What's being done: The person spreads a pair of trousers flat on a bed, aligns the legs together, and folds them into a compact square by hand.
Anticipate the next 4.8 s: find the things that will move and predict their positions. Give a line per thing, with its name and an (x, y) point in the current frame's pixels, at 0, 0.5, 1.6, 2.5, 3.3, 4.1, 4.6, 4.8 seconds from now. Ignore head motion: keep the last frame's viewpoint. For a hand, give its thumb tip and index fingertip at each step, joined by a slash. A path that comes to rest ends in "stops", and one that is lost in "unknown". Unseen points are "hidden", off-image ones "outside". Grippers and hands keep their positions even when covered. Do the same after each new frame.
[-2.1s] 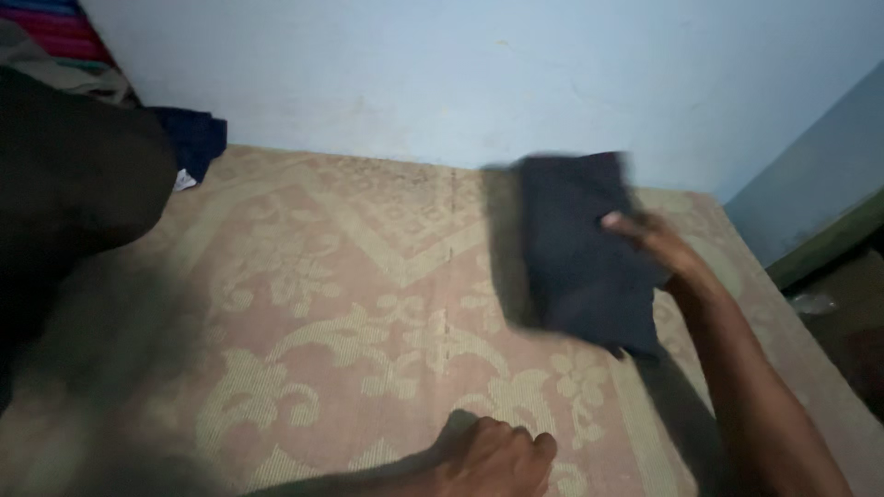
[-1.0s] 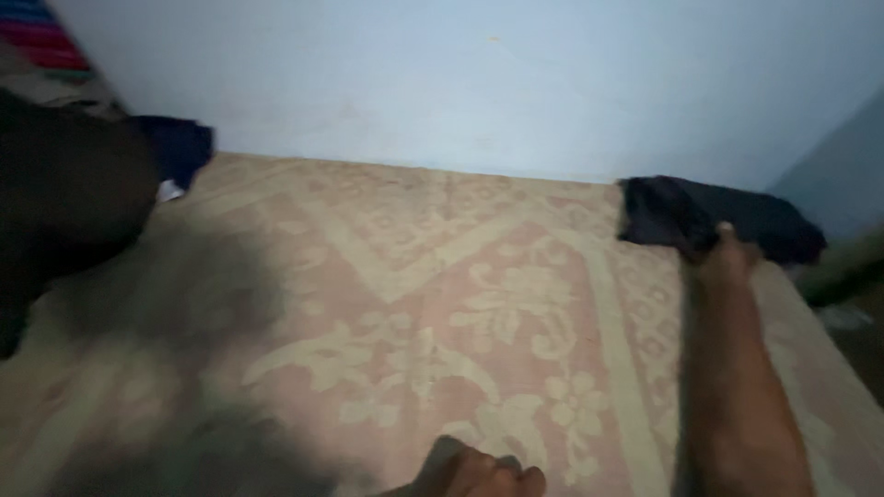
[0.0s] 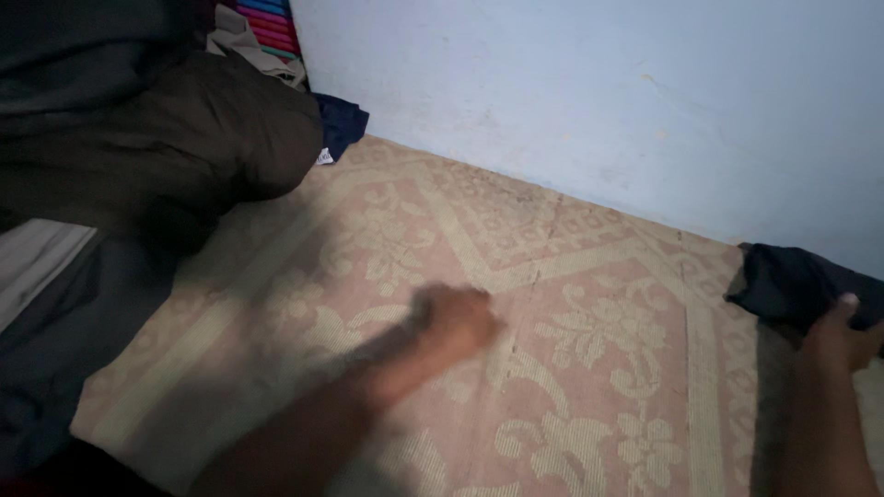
folded black garment: (818, 287) (836, 293) stops
dark grey trousers: (90, 58) (90, 58) (18, 52) (361, 224) (400, 184) (410, 214) (405, 249) (394, 240)
left hand: (500, 324)/(479, 306) (268, 172)/(267, 174) (127, 72)/(127, 56) (384, 253)/(348, 188) (251, 159)/(241, 166) (346, 214)/(321, 187) (341, 187)/(313, 177) (256, 170)/(219, 171)
right hand: (855, 295)/outside (726, 301)/(828, 291) (587, 352)/(595, 319) (591, 349)/(595, 316) (694, 222)/(697, 213) (504, 303)/(503, 294) (503, 341)/(498, 335) (517, 339)/(515, 325)

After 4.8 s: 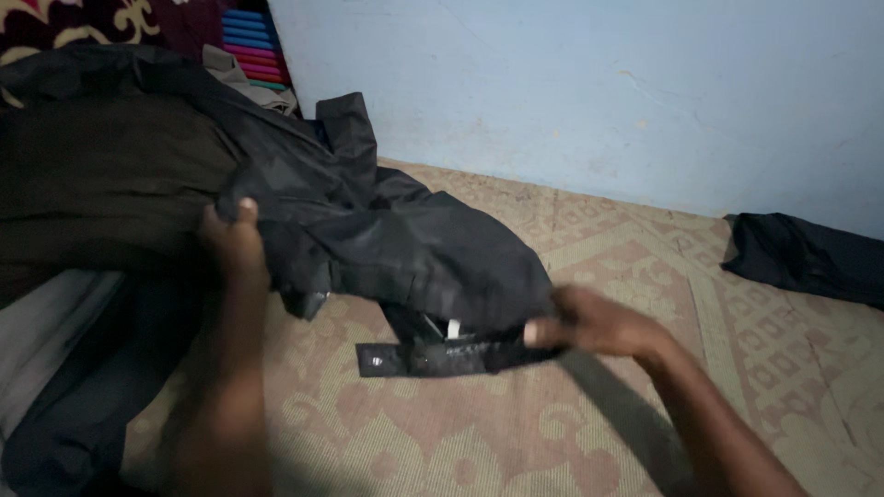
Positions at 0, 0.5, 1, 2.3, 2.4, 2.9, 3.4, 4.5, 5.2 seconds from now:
dark grey trousers: (401, 255) (461, 305) (557, 315) (592, 369) (591, 375) (576, 350) (507, 337) (570, 313) (558, 304)
left hand: (250, 204)/(213, 208) (510, 469)/(542, 446) (507, 456)/(546, 391) (529, 278)/(525, 234) (475, 316)/(471, 289) (439, 321)/(433, 295) (398, 243)/(391, 203) (393, 268)/(365, 235) (414, 352)/(391, 338)
right hand: (525, 337)/(521, 325) (525, 291)/(547, 246) (781, 253)/(785, 231) (856, 368)/(852, 367) (874, 367)/(871, 364) (833, 372)/(823, 350) (691, 346)/(726, 315) (690, 393)/(683, 358) (732, 385)/(730, 388)

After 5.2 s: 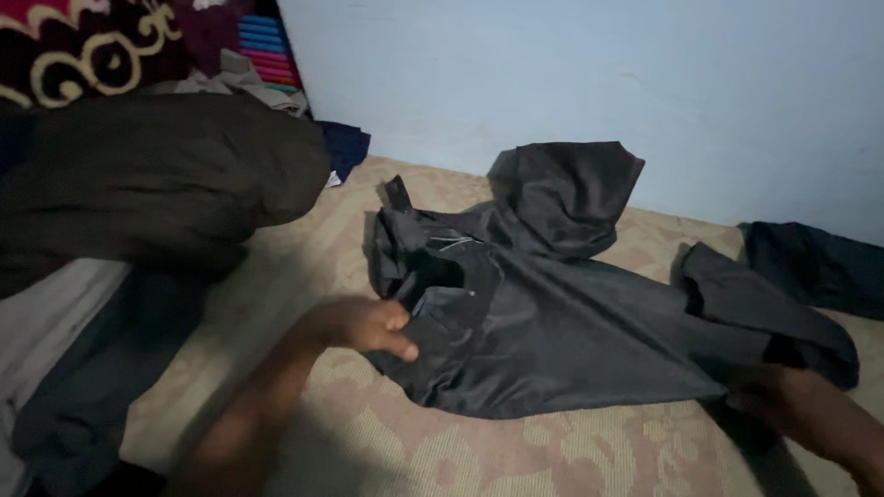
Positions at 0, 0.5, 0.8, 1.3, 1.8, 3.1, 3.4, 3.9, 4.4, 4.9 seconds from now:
dark grey trousers: (552, 311) (544, 313) (546, 313) (551, 310) (591, 312) (570, 295) (553, 293) (547, 303) stops
left hand: (404, 354)/(385, 339) (377, 260)/(393, 268) (389, 256)/(403, 245) (359, 257)/(370, 252) (401, 263)/(404, 236) (397, 268)/(410, 255) (386, 255)/(390, 237) (416, 258)/(410, 227) (401, 286)/(414, 280) (408, 299)/(417, 274)
right hand: (737, 402)/(736, 405) (718, 392)/(701, 388) (710, 399)/(701, 399) (803, 378)/(795, 372) (686, 411)/(668, 364) (651, 369)/(654, 341) (589, 400)/(585, 370) (598, 400)/(597, 355) (598, 399)/(598, 357) (635, 376)/(632, 351)

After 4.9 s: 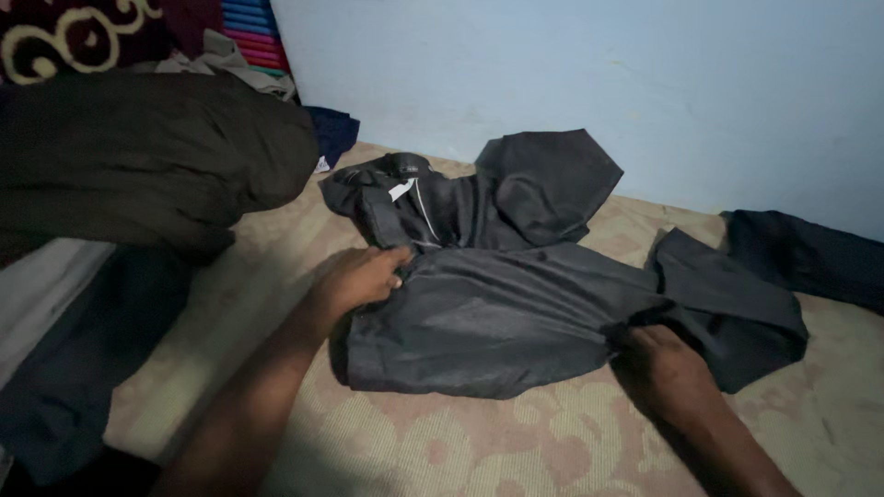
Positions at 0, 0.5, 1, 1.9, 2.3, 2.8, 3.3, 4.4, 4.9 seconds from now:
dark grey trousers: (532, 293) (520, 288) (505, 284) (519, 285) (520, 289) (505, 278) (475, 269) (478, 295) (477, 295)
left hand: (397, 284)/(406, 259) (361, 245)/(370, 231) (357, 249)/(342, 246) (392, 284)/(373, 254) (370, 271)/(362, 237) (388, 266)/(378, 250) (327, 255)/(318, 258) (360, 322)/(355, 297) (372, 302)/(367, 293)
right hand: (620, 361)/(618, 337) (625, 358)/(622, 337) (599, 359)/(614, 352) (617, 358)/(626, 343) (615, 355)/(614, 315) (615, 351)/(633, 317) (613, 373)/(630, 354) (787, 410)/(814, 398) (783, 389)/(772, 372)

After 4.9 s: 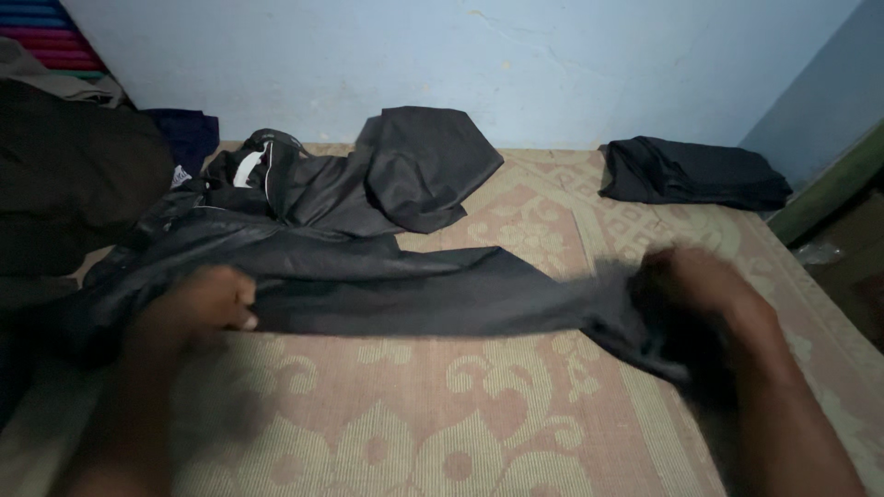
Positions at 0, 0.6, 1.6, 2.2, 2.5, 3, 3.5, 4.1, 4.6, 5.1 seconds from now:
dark grey trousers: (366, 279) (373, 300) (365, 235) (370, 235) (398, 279) (399, 287) (391, 280) (385, 283) (403, 303) (399, 303)
left hand: (253, 319)/(245, 310) (309, 292)/(307, 276) (405, 325)/(408, 285) (401, 301)/(401, 304) (399, 385)/(393, 392) (295, 250)/(262, 228) (251, 264)/(225, 235) (411, 381)/(407, 383) (423, 391)/(412, 374) (320, 323)/(311, 300)
right hand: (652, 283)/(642, 271) (783, 251)/(795, 240) (680, 254)/(708, 250) (716, 232)/(702, 223) (767, 251)/(786, 254) (712, 297)/(741, 278) (711, 281)/(743, 270) (730, 303)/(758, 282) (719, 295)/(761, 271) (572, 318)/(579, 260)

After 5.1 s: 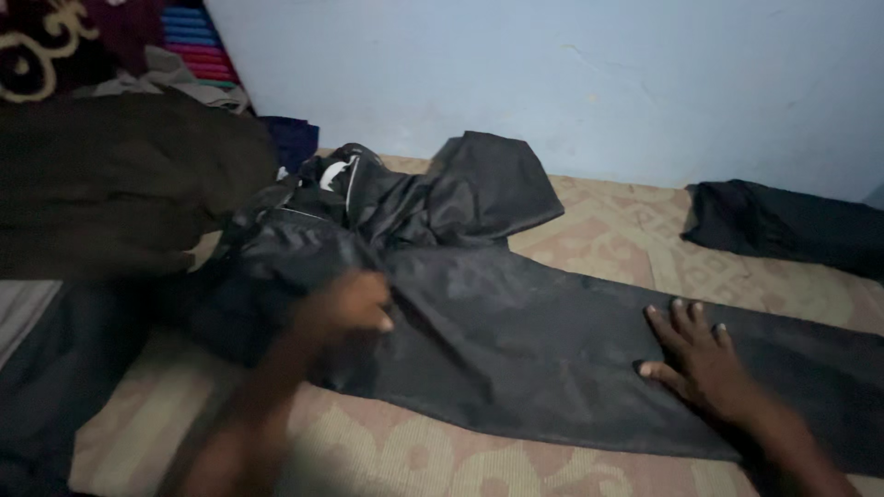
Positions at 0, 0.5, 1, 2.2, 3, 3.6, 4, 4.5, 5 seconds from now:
left hand: (388, 323)/(383, 300) (234, 282)/(186, 260) (240, 289)/(197, 279) (366, 408)/(362, 387) (397, 308)/(394, 297) (449, 218)/(433, 193) (436, 194)/(441, 148) (402, 148)/(393, 139) (419, 228)/(433, 211)
right hand: (642, 367)/(657, 307) (643, 369)/(651, 306) (644, 369)/(655, 309) (651, 363)/(660, 298) (765, 330)/(818, 316) (809, 338)/(838, 320) (817, 340)/(833, 333) (816, 336)/(837, 341) (831, 332)/(853, 351)

